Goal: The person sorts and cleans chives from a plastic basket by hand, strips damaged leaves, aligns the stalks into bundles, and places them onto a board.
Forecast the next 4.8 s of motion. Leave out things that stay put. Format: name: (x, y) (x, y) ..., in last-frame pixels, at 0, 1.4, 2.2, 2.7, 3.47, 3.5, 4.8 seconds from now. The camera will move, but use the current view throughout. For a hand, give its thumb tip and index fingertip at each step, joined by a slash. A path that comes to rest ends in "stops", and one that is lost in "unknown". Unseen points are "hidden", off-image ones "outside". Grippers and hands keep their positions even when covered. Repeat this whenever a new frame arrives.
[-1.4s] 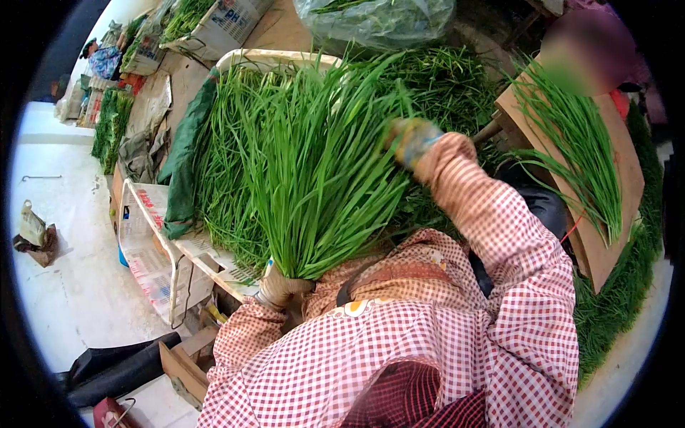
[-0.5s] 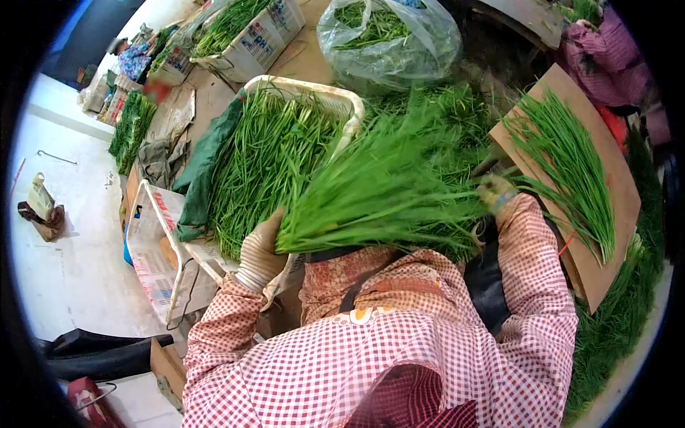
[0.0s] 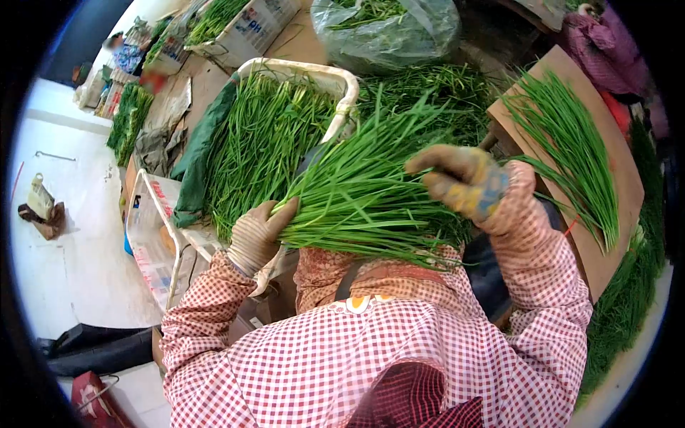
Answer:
thick bunch of green chives: (364, 198) (413, 55) outside (339, 102) (406, 118) (415, 120) (593, 150)
left hand: (285, 225)/(296, 197) (378, 11)/(383, 1) (363, 31)/(364, 26) (382, 129)/(386, 124) (425, 157)/(450, 143) (426, 152)/(453, 139) (596, 219)/(627, 202)
right hand: (430, 185)/(416, 162) (463, 194)/(465, 180) (448, 205)/(441, 188) (436, 154)/(430, 158) (451, 198)/(448, 145) (460, 205)/(458, 149) (603, 232)/(616, 204)

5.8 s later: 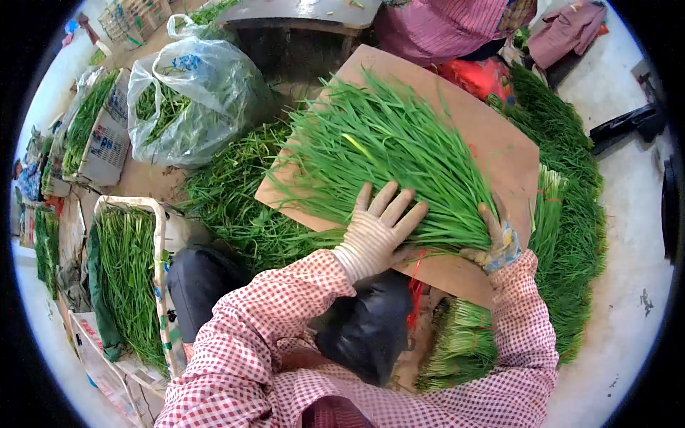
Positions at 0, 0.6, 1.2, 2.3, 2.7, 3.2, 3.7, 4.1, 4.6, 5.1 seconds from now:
thick bunch of green chives: (394, 166) (397, 169) (399, 159) (384, 182) (408, 141) (422, 134) (372, 128) (397, 147) stops
left hand: (409, 250)/(422, 203) (397, 181)/(390, 168) (415, 190)/(415, 176) (430, 265)/(483, 224) (434, 207)/(464, 169) (278, 308)/(278, 280) (144, 293)/(133, 284) (158, 270)/(142, 261) (157, 274)/(143, 261) (139, 247)/(126, 237)
right hand: (460, 255)/(484, 200) (465, 251)/(486, 193) (466, 250)/(486, 193) (465, 260)/(480, 198) (463, 242)/(485, 186) (474, 215)/(493, 166) (284, 222)/(289, 180) (214, 272)/(216, 253) (160, 261)/(160, 251) (167, 269)/(168, 255)

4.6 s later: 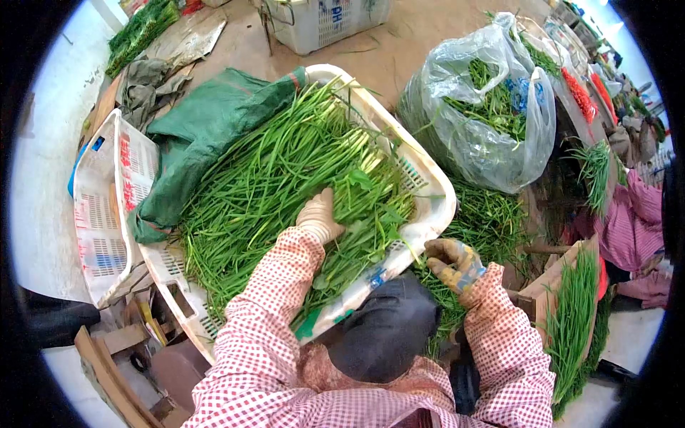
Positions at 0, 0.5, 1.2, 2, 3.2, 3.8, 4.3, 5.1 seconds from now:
bunch of chives with pale stems: (353, 214) (353, 214) (358, 199) (361, 210) (359, 220) (328, 211) (318, 214) (341, 244)
left hand: (343, 231)/(327, 193) (337, 174)/(328, 145) (358, 190)/(339, 157) (376, 200)/(357, 176) (380, 205)/(365, 152) (352, 167)/(338, 150) (340, 172)/(339, 153) (367, 204)/(367, 191)
right hand: (430, 266)/(428, 249) (411, 269)/(415, 251) (408, 268)/(413, 249) (398, 204)/(417, 183) (389, 171)/(389, 170) (369, 189)/(375, 179) (376, 174)/(376, 164) (370, 205)/(375, 191)

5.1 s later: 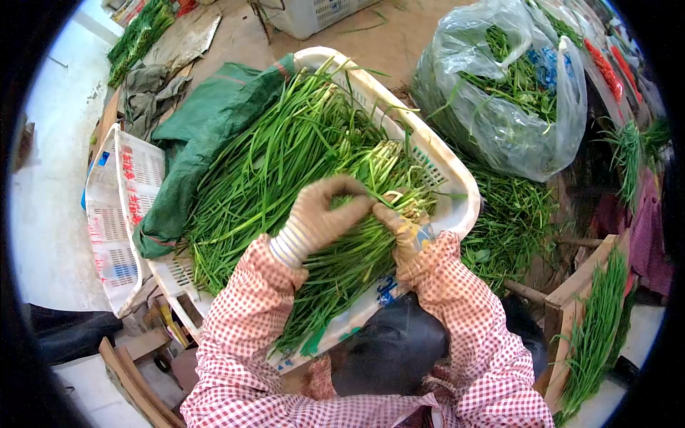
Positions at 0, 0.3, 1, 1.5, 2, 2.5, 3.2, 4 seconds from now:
bunch of chives with pale stems: (348, 251) (373, 281) (634, 288) (526, 402) (566, 370) (554, 352) (560, 360) (620, 346)
left hand: (369, 212)/(370, 196) (357, 232)/(374, 179) (447, 307)/(447, 283) (505, 393)/(519, 405) (504, 424)/(530, 396) (517, 399)/(531, 372) (487, 420)/(510, 390) (506, 368)/(557, 335)
right hand: (375, 212)/(382, 194) (410, 250)/(412, 234) unknown

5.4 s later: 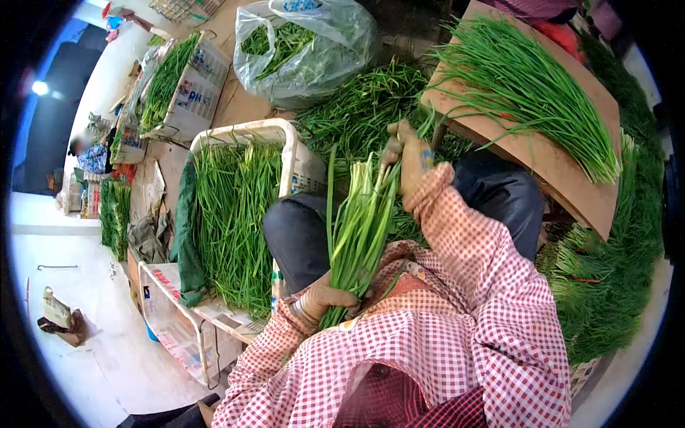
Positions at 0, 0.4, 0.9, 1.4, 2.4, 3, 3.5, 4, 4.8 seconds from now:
bunch of chives with pale stems: (359, 235) (346, 235) (346, 235) (341, 244) (363, 246) (357, 245) (356, 246) (355, 247) (358, 242)
left hand: (352, 302)/(367, 268) (356, 300)/(351, 256) (359, 298)/(350, 255) (340, 279)/(351, 257) (358, 288)/(363, 262) (360, 298)/(358, 263) (348, 304)/(351, 270) (346, 299)/(352, 275) (347, 290)/(355, 266)
right hand: (402, 118)/(389, 129) (461, 55)/(452, 61) (374, 128)/(377, 124) (357, 232)/(351, 194) (364, 235)/(347, 209) (359, 200)/(354, 195) (385, 166)/(384, 169) (400, 155)/(406, 142) (411, 126)/(414, 129)

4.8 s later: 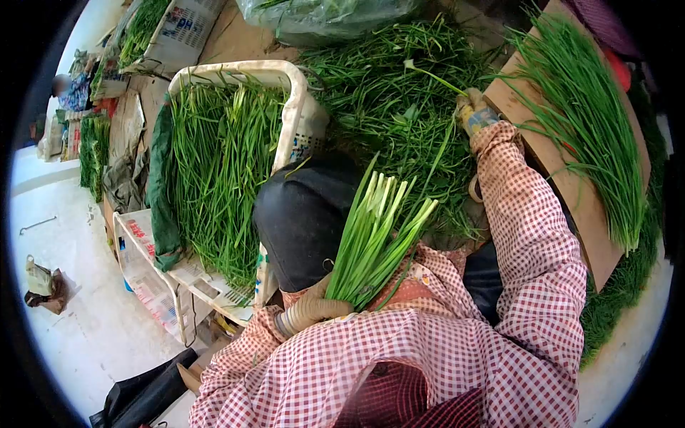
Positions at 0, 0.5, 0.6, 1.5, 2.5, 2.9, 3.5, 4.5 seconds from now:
bunch of chives with pale stems: (369, 246) (363, 252) (360, 255) (322, 254) (337, 256) (292, 252) (261, 244) (417, 275)
left hand: (352, 310)/(359, 269) (351, 315)/(361, 268) (350, 319)/(361, 270) (321, 328)/(336, 287) (335, 337)/(349, 288) (297, 323)/(300, 281) (279, 329)/(291, 282) (388, 332)/(382, 275)
right hand: (446, 102)/(448, 105) (369, 219)/(362, 208) (368, 205)/(361, 198) (384, 251)/(374, 178) (433, 189)/(408, 171) (394, 119)/(391, 117) (432, 154)/(417, 135) (461, 234)/(463, 190)

